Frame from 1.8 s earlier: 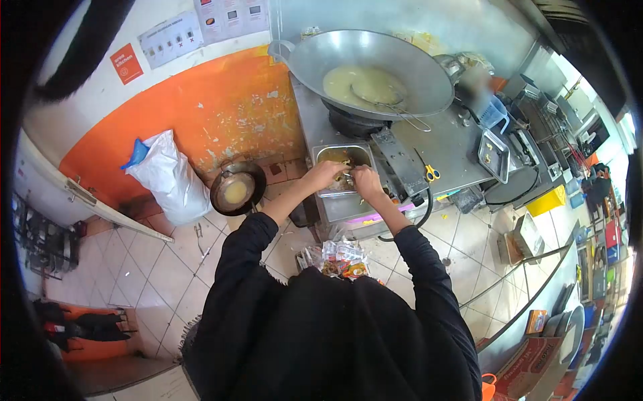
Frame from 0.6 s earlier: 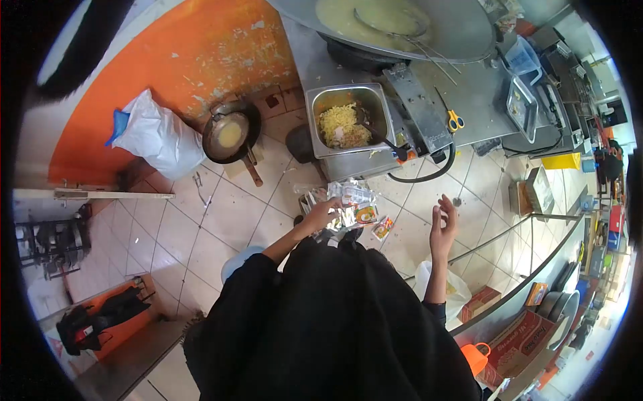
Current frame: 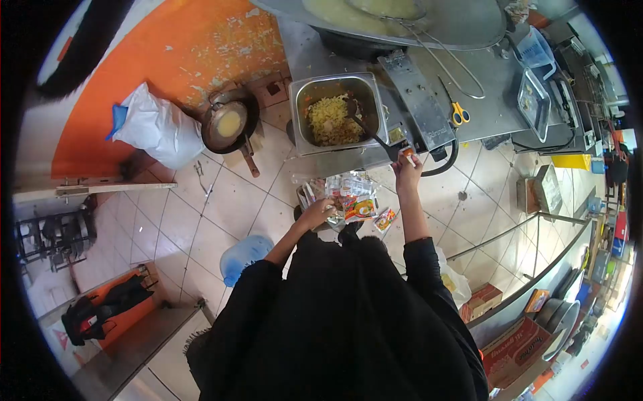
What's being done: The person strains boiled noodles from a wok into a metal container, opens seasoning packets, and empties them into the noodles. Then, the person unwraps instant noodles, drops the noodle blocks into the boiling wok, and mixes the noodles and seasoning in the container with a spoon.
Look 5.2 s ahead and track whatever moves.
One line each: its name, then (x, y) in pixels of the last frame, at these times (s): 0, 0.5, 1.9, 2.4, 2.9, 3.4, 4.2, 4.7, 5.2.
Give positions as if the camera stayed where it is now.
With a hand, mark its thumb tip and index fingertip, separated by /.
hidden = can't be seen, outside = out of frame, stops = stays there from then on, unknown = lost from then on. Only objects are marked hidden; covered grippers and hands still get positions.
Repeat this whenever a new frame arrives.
clear sauce and oil sachet strip: (406, 152) (408, 201) (402, 243) (406, 231) (423, 270) (387, 312) (429, 357) (421, 372) (418, 370)
left hand: (334, 209)/(333, 202) (395, 195)/(391, 196) (402, 226)/(408, 225) (411, 220)/(413, 221) (426, 266)/(426, 263) (401, 316)/(402, 311) (514, 358)/(514, 355) (503, 384)/(496, 394) (505, 377)/(498, 388)
right hand: (402, 154)/(411, 156) (409, 216)/(403, 207) (419, 233)/(408, 235) (428, 230)/(419, 228) (446, 276)/(434, 276) (408, 313)/(399, 311) (443, 365)/(436, 364) (439, 373)/(433, 381) (445, 364)/(436, 371)

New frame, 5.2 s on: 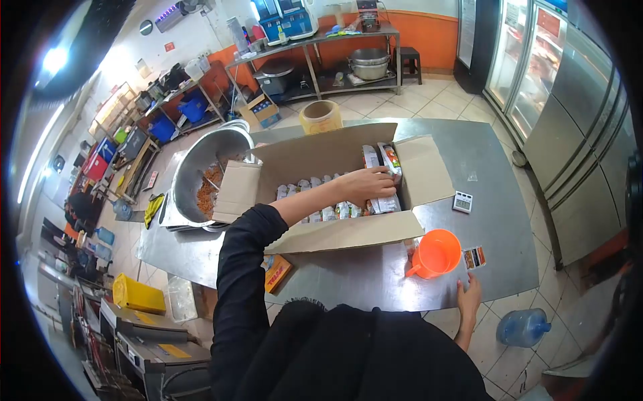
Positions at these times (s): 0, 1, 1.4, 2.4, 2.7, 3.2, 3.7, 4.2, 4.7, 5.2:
red and white instant noodle packet: (386, 198) (399, 358) outside outside outside outside outside outside outside outside
red and white instant noodle packet: hidden (352, 333) outside outside stops
left hand: (369, 201)/(391, 191) (400, 371)/(372, 362) outside outside outside outside outside outside stops
right hand: (461, 283)/(471, 273) (419, 362)/(399, 336) outside outside outside outside outside outside outside outside

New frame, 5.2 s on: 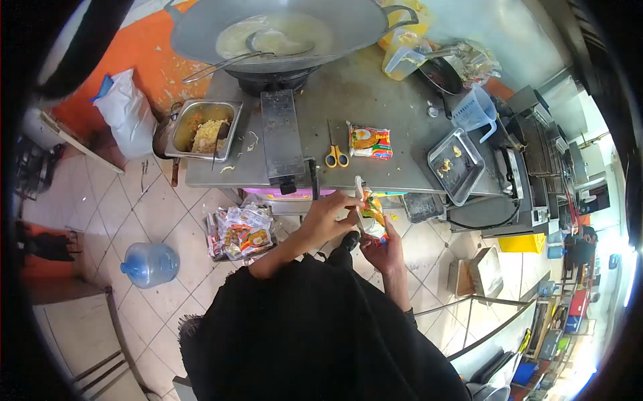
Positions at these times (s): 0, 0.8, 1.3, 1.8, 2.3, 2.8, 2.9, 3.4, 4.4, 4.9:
red and white instant noodle packet: (371, 214) (358, 210) (355, 221) (362, 251) (365, 253) (372, 253) (374, 247) (394, 222) (370, 248) (348, 253)
yellow dry noodle block: hidden hidden hidden hidden hidden hidden hidden (403, 218) (368, 251) (332, 258)
left hand: (353, 214)/(359, 203) (350, 204)/(349, 201) (356, 224)/(356, 219) (352, 249)/(357, 244) (367, 255)/(362, 247) (370, 251)/(369, 242) (369, 242)/(367, 234) (370, 231)/(382, 222) (327, 251)/(346, 257) (315, 258)/(328, 233)
right hand: (387, 216)/(370, 214) (374, 219)/(383, 207) (362, 233)/(366, 227) (365, 261)/(372, 254) (369, 259)/(380, 253) (383, 255)/(389, 249) (391, 251)/(396, 247) (411, 229)/(416, 233) (385, 278)/(393, 272) (373, 284)/(380, 279)

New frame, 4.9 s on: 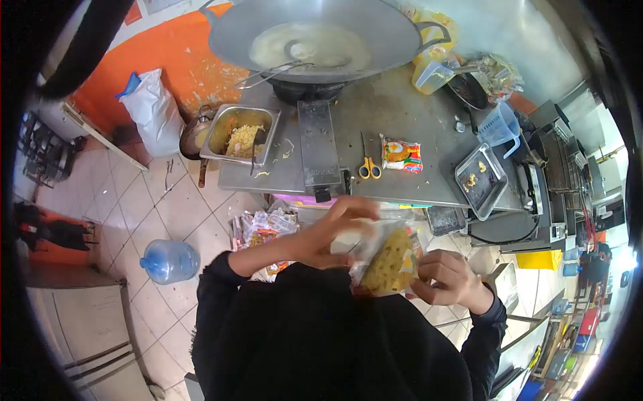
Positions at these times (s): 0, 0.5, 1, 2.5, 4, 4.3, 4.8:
red and white instant noodle packet: (389, 261) (394, 249) (385, 233) (392, 189) (428, 126) stops
red and white instant noodle packet: (402, 155) (402, 155) (402, 155) (402, 155) (416, 151) (425, 155) (416, 180)
yellow dry noodle block: (388, 264) (388, 250) (388, 238) (312, 40) stops
left hand: (357, 265)/(372, 242) (375, 291)/(396, 233) (356, 275)/(378, 213) (379, 218)/(381, 186) (397, 140)/(396, 141) (399, 144)/(397, 142) (425, 162)/(422, 163)
right hand: (409, 291)/(418, 285) (421, 251)/(420, 240) (419, 223)/(410, 210) (404, 176)/(392, 145) (436, 159)/(432, 155) (451, 160)/(447, 160) (440, 165)/(442, 159)

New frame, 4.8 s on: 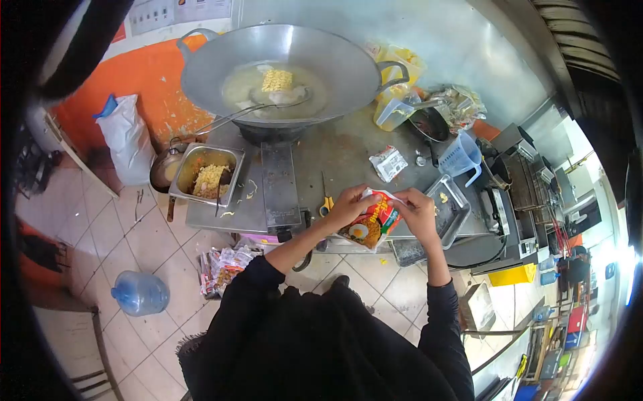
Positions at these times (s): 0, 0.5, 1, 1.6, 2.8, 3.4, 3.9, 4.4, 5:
red and white instant noodle packet: (372, 220) (373, 250) (373, 247) (371, 253) (369, 272) (373, 270) (388, 250) (376, 241) (365, 249)
left hand: (380, 202)/(377, 203) (375, 240)/(388, 226) (374, 245)/(374, 236) (372, 252)/(370, 250) (359, 267)/(357, 262) (357, 242)/(354, 238) (362, 269)/(367, 260) (367, 251)/(377, 218) (370, 211)/(368, 207)
right hand: (394, 204)/(396, 198) (396, 233)/(393, 227) (394, 244)/(402, 239) (388, 258)/(390, 250) (386, 283)/(394, 275) (413, 260)/(413, 263) (412, 244)/(406, 247) (397, 244)/(395, 246) (385, 261)/(394, 255)

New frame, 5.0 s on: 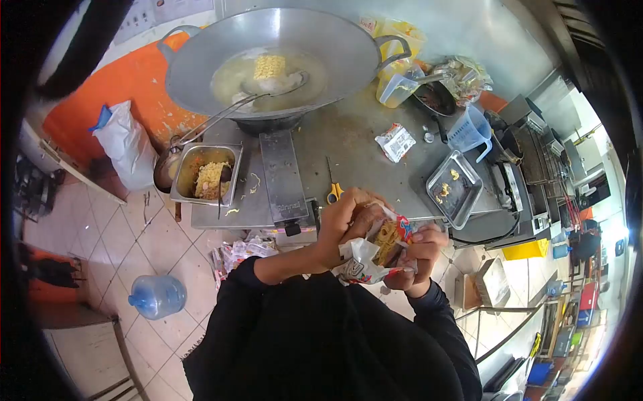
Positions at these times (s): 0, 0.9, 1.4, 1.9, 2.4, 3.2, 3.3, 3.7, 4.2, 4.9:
red and white instant noodle packet: (375, 251) (397, 273) (379, 317) (376, 325) (377, 286) (337, 224) (324, 216) (278, 171) (266, 128) (296, 207)
yellow dry noodle block: (386, 241) (406, 265) (386, 309) (390, 329) hidden hidden hidden (303, 138) outside (211, 67)
left hand: (378, 209)/(375, 204) (372, 296)/(389, 289) (364, 330)/(372, 332) (334, 353)/(373, 288) (350, 318)/(366, 246) (330, 277)/(315, 183) (322, 273)/(299, 173) (285, 232)/(246, 140) (280, 188)/(237, 129) (308, 247)/(277, 207)
right hand: (397, 262)/(406, 254) (413, 283)/(428, 276) (389, 326)/(400, 326) (405, 337)/(414, 351) (400, 320)/(403, 278) (366, 250)/(349, 188) (358, 241)/(333, 172) (335, 159)/(277, 92) outside (208, 61)/(212, 46)

